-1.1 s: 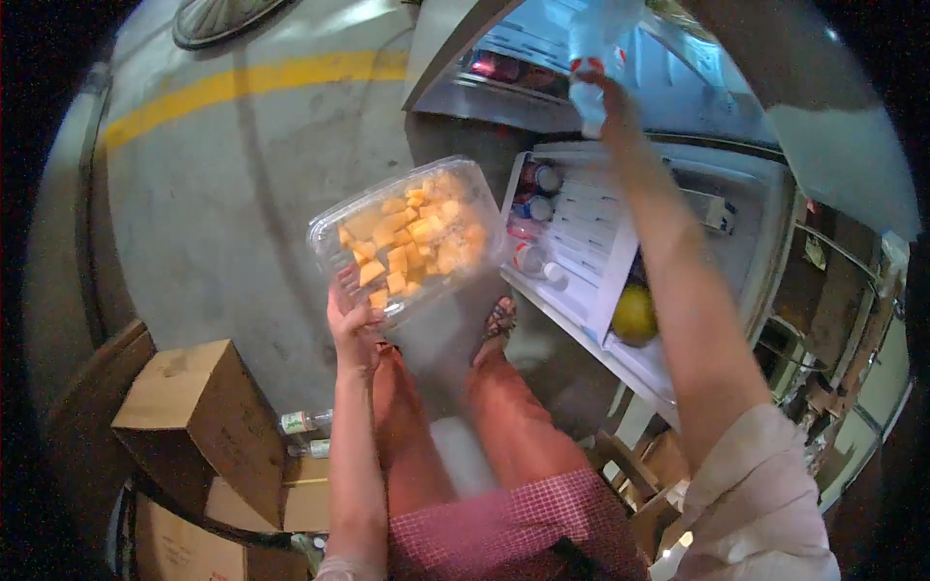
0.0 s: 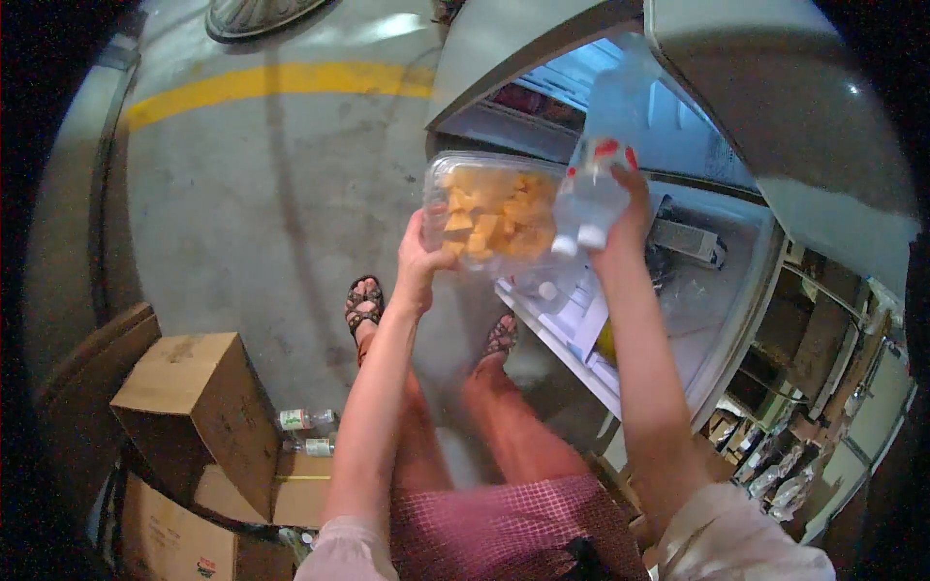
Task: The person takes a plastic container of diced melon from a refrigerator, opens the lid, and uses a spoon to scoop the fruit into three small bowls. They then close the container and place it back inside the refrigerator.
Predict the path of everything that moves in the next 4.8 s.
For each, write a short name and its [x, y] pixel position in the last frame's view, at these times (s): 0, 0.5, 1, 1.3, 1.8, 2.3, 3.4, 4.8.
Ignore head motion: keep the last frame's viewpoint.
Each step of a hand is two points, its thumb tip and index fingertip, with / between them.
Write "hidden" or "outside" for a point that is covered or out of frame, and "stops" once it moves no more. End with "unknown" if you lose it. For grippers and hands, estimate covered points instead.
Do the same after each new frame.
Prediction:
clear plastic container of diced melon: [497, 215] [553, 152] [574, 106] [560, 61] [579, 79] [579, 79] [579, 79] hidden
pair of clear water bottles with red and white labels: [606, 148] [564, 325] [575, 319] [576, 311] [617, 166] [625, 55] hidden hidden
refrigerator door with white shelves: [654, 290] [654, 290] [654, 290] [654, 290] [654, 290] [654, 290] [670, 317] [772, 232]
left hand: [451, 257]/[446, 208] [499, 169]/[503, 136] [536, 117]/[532, 93] [549, 87]/[543, 72] [570, 149]/[568, 158] [530, 53]/[549, 48] [563, 276]/[545, 260] [295, 436]/[291, 413]
right hand: [617, 169]/[602, 158] [582, 376]/[555, 337] [591, 363]/[565, 338] [582, 355]/[564, 326] [618, 192]/[607, 178] [624, 81]/[621, 70] [600, 466]/[593, 456] [620, 348]/[609, 345]

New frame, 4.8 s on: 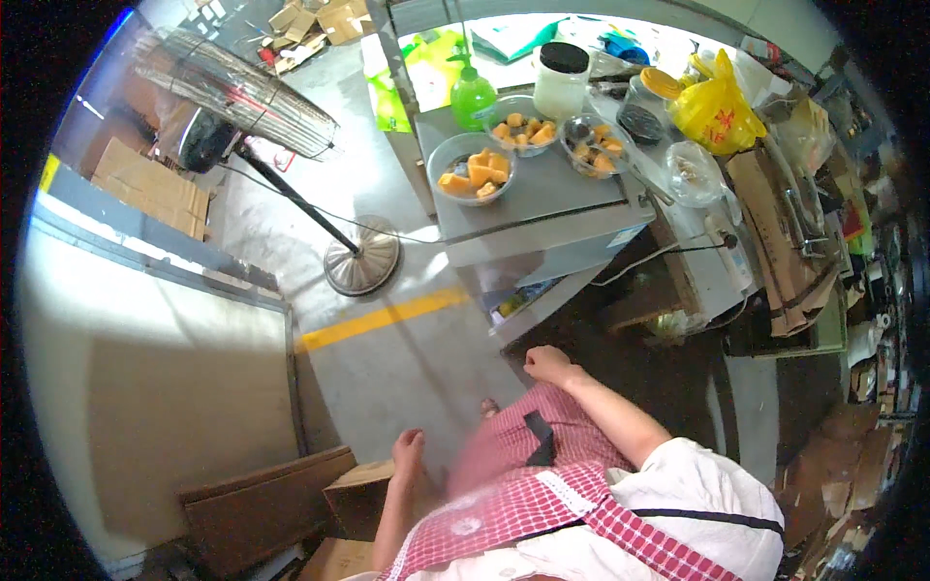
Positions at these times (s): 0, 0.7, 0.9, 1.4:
left hand: [421, 434]/[421, 431] [485, 333]/[490, 336] [530, 348]/[527, 339] [456, 312]/[463, 309]
right hand: [523, 362]/[531, 365] [657, 269]/[655, 267] [631, 327]/[623, 315] [617, 331]/[615, 315]

